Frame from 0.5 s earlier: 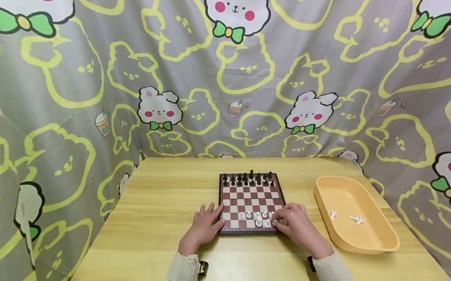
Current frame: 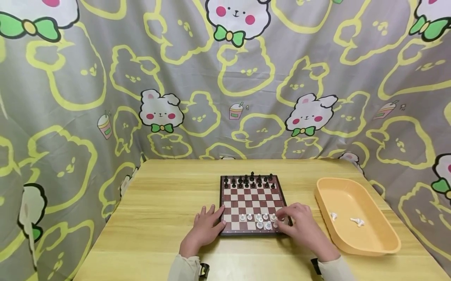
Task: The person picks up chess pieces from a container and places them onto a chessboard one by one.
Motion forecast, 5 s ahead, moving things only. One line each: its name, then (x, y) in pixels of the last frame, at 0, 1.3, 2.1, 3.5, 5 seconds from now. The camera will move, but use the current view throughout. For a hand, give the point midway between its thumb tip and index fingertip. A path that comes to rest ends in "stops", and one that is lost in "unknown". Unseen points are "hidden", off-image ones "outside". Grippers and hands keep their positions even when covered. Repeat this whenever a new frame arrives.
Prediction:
white chess rook: (334, 215) (333, 220) (349, 198) (340, 194) (308, 203)
right hand: (279, 220) (333, 220) (353, 197) (341, 196) (310, 205)

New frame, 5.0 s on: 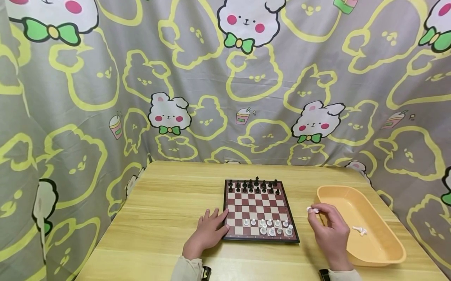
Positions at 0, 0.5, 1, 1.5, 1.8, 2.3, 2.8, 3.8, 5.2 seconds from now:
white chess rook: (313, 210) (285, 222) (264, 232) (244, 230) (235, 229) (230, 227) stops
right hand: (315, 212) (283, 224) (262, 235) (241, 234) (232, 233) (226, 229) (226, 229) (225, 230) (345, 243)

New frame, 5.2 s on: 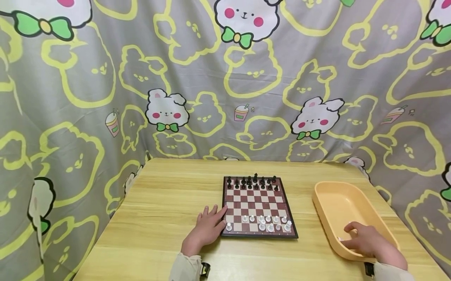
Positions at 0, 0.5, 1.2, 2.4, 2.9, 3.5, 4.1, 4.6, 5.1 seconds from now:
white chess bishop: (340, 239) (336, 234) (353, 207) (325, 202) (290, 209) (256, 240) (240, 257) (242, 242) (249, 238)
right hand: (343, 239) (336, 236) (357, 206) (327, 203) (290, 212) (255, 245) (239, 263) (239, 247) (247, 245)

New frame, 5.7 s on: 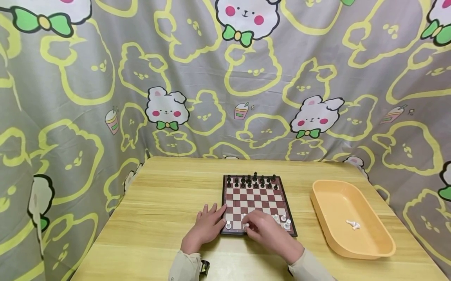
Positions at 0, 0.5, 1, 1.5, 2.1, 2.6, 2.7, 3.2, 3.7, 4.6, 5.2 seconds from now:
white chess pawn: (351, 223) (351, 223) (351, 223) (351, 223) (351, 223) hidden hidden hidden (345, 221) (348, 214) (333, 198)
right hand: (244, 229) (243, 227) (243, 225) (242, 226) (278, 203) (341, 215) (338, 218) (344, 228) (346, 221) (348, 213) (335, 197)

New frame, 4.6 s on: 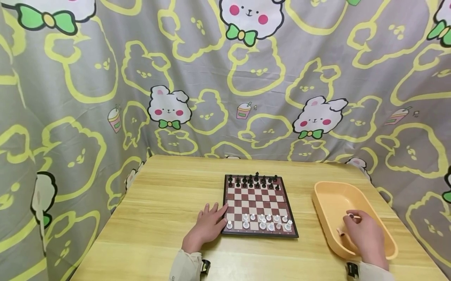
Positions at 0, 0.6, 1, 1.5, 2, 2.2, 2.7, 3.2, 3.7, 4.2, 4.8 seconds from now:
white chess pawn: (351, 216) (336, 200) (311, 196) (300, 202) (302, 201) (294, 203) (276, 201) (264, 200) (262, 198) (250, 202) (237, 209)
right hand: (351, 215) (338, 199) (313, 204) (305, 205) (304, 202) (297, 204) (276, 202) (265, 203) (266, 203) (252, 206) (238, 213)

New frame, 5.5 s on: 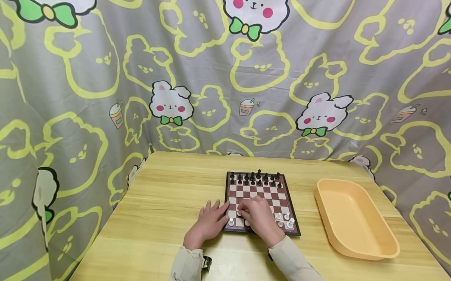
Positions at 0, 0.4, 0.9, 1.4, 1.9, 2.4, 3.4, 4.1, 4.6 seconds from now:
white chess pawn: hidden hidden hidden hidden hidden hidden (336, 211) (306, 200) (287, 197)
right hand: (239, 214) (239, 214) (253, 204) (335, 202) (328, 217) (326, 223) (335, 210) (309, 202) (289, 204)

